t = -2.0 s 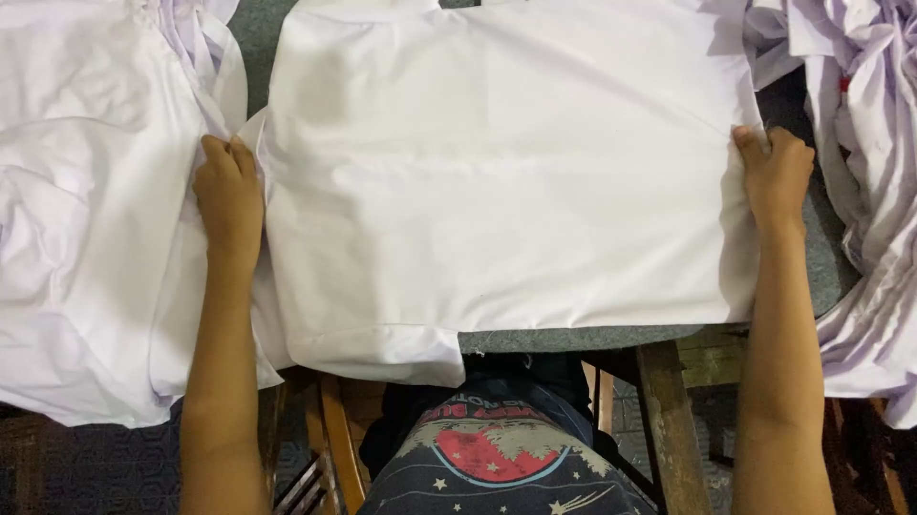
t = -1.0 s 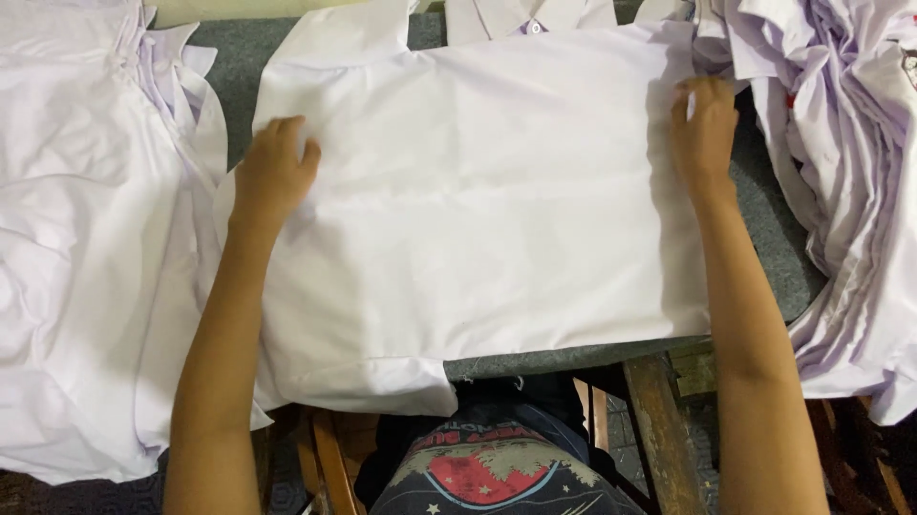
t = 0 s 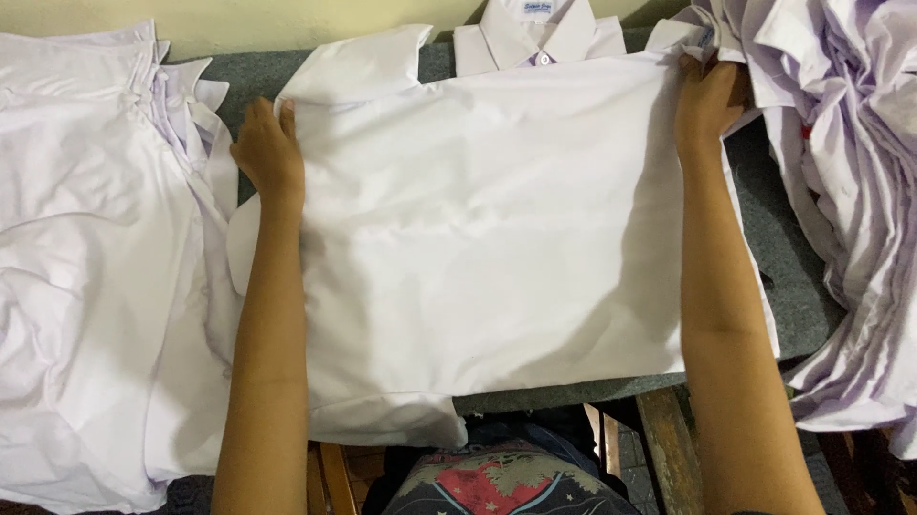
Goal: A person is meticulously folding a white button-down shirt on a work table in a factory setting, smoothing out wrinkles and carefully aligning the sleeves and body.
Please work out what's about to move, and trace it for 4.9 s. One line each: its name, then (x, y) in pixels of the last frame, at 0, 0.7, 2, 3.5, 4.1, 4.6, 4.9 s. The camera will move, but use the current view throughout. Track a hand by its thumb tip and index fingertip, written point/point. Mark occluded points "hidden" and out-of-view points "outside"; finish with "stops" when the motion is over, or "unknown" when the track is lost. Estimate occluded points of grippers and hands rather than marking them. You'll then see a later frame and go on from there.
white short-sleeved button-down shirt: (509, 219) (501, 223) (498, 229) (483, 244) (486, 239) stops
left hand: (285, 100)/(274, 115) (430, 169)/(436, 133) (424, 295)/(434, 259) (317, 389)/(336, 357) (276, 420)/(308, 388) (301, 423)/(303, 387) (299, 416)/(298, 383)
right hand: (690, 57)/(712, 55) (508, 172)/(501, 137) (541, 332)/(523, 304) (455, 394)/(432, 360) (529, 401)/(502, 375) (679, 386)/(631, 348) (751, 371)/(718, 331)

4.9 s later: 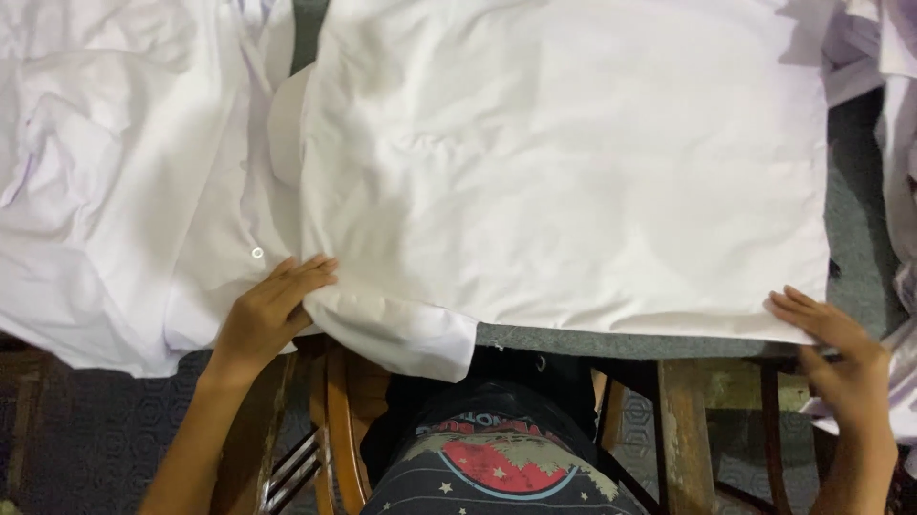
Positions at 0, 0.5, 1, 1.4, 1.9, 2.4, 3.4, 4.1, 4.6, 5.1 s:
white short-sleeved button-down shirt: (559, 157) (561, 151) (556, 142) (559, 136) (560, 132) (562, 125) (555, 135) (563, 135) (564, 134) (552, 140)
left hand: (328, 308)/(332, 274) (280, 255)/(299, 238) (295, 186)/(299, 202) (292, 160)/(294, 180) (305, 162)/(305, 175) (321, 174)/(311, 183) (292, 163)/(291, 176) (322, 176)/(314, 171) (319, 175)/(311, 173) (332, 215)/(360, 189)
right hand: (801, 354)/(777, 306) (837, 286)/(823, 281) (826, 233)/(834, 249) (819, 219)/(829, 234) (809, 209)/(829, 224) (830, 215)/(823, 221) (812, 225)/(822, 227) (660, 271)/(662, 229) (725, 296)/(723, 257) (671, 304)/(680, 289)

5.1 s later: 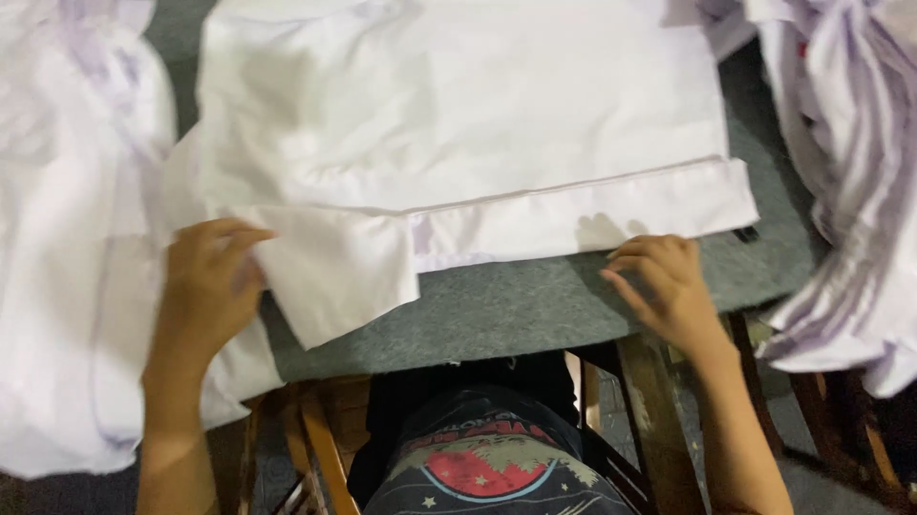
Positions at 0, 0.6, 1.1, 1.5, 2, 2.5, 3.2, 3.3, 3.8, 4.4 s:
white short-sleeved button-down shirt: (458, 147) (479, 144) (480, 140) (479, 140) (475, 138) (471, 139) (463, 136) stops
left hand: (249, 270)/(271, 239) (265, 168)/(249, 208) (298, 106)/(302, 76) (341, 104)/(341, 62) (340, 172)/(341, 130) (340, 171)/(341, 129) (339, 172)/(343, 129) (339, 172)/(343, 129) (409, 193)/(421, 177) (457, 205)/(436, 201)
right hand: (605, 285)/(610, 269) (400, 191)/(403, 184) (381, 103)/(383, 116) (399, 124)/(410, 109) (358, 229)/(341, 187) (504, 222)/(485, 186) (637, 192)/(634, 149) (648, 195)/(643, 152) (753, 171)/(747, 152) (733, 155)/(764, 151)

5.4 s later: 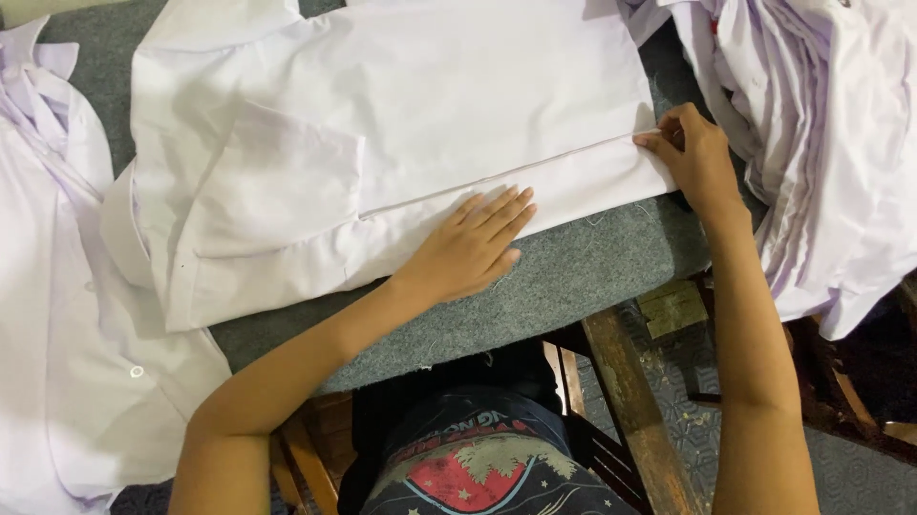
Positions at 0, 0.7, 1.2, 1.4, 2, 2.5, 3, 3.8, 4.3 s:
left hand: (519, 253)/(535, 209) (521, 254)/(527, 209) (521, 252)/(532, 201) (520, 252)/(533, 201) (520, 252)/(532, 202) (523, 251)/(534, 198) (522, 251)/(535, 201) (519, 251)/(533, 201) (491, 268)/(493, 220)
right hand: (640, 141)/(666, 130) (496, 250)/(493, 201) (529, 245)/(524, 192) (543, 238)/(535, 190) (636, 187)/(619, 150) (705, 164)/(690, 129) (690, 196)/(691, 169) (677, 243)/(676, 214) (506, 237)/(478, 206)

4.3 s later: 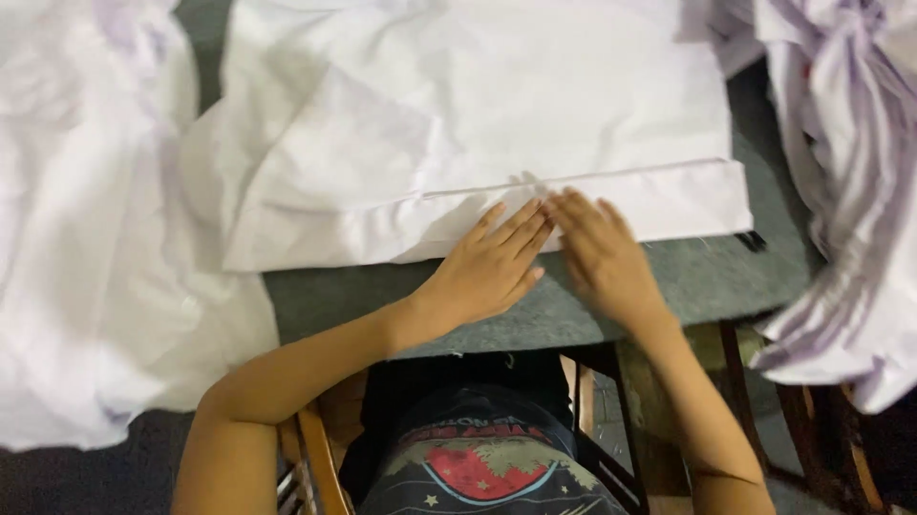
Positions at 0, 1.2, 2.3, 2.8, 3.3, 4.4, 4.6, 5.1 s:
white short-sleeved button-down shirt: (480, 132) (467, 134) (456, 136) (456, 138) (459, 139) (459, 137) (468, 133) (473, 134)
left hand: (544, 269)/(555, 223) (228, 232)/(194, 185) (245, 260)/(225, 256) (243, 264)/(227, 262) (224, 259)/(232, 239) (241, 257)/(235, 264) (256, 257)/(242, 268) (253, 252)/(229, 251)
right hand: (564, 242)/(545, 206) (423, 242)/(412, 226) (232, 224)/(230, 214) (198, 189)/(202, 189) (194, 217)/(205, 217) (142, 127)/(144, 135) (260, 151)/(255, 143) (423, 212)/(415, 187)

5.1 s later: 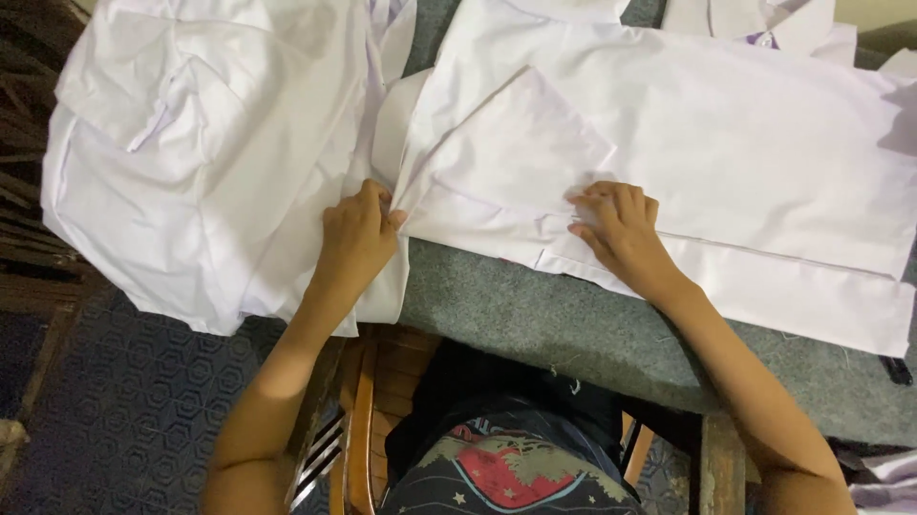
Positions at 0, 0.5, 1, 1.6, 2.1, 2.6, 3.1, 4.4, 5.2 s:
left hand: (403, 211)/(384, 203) (389, 126)/(377, 139) (400, 97)/(381, 93) (432, 109)/(423, 68) (429, 111)/(430, 66) (478, 234)/(496, 197) (526, 227)/(540, 176) (512, 222)/(521, 171) (603, 281)/(619, 229)
right hand: (574, 229)/(576, 203) (400, 266)/(380, 200) (404, 259)/(382, 202) (404, 257)/(384, 203) (434, 313)/(402, 280) (570, 270)/(543, 242) (569, 227)/(559, 204) (661, 285)/(659, 284) (641, 320)/(635, 269)

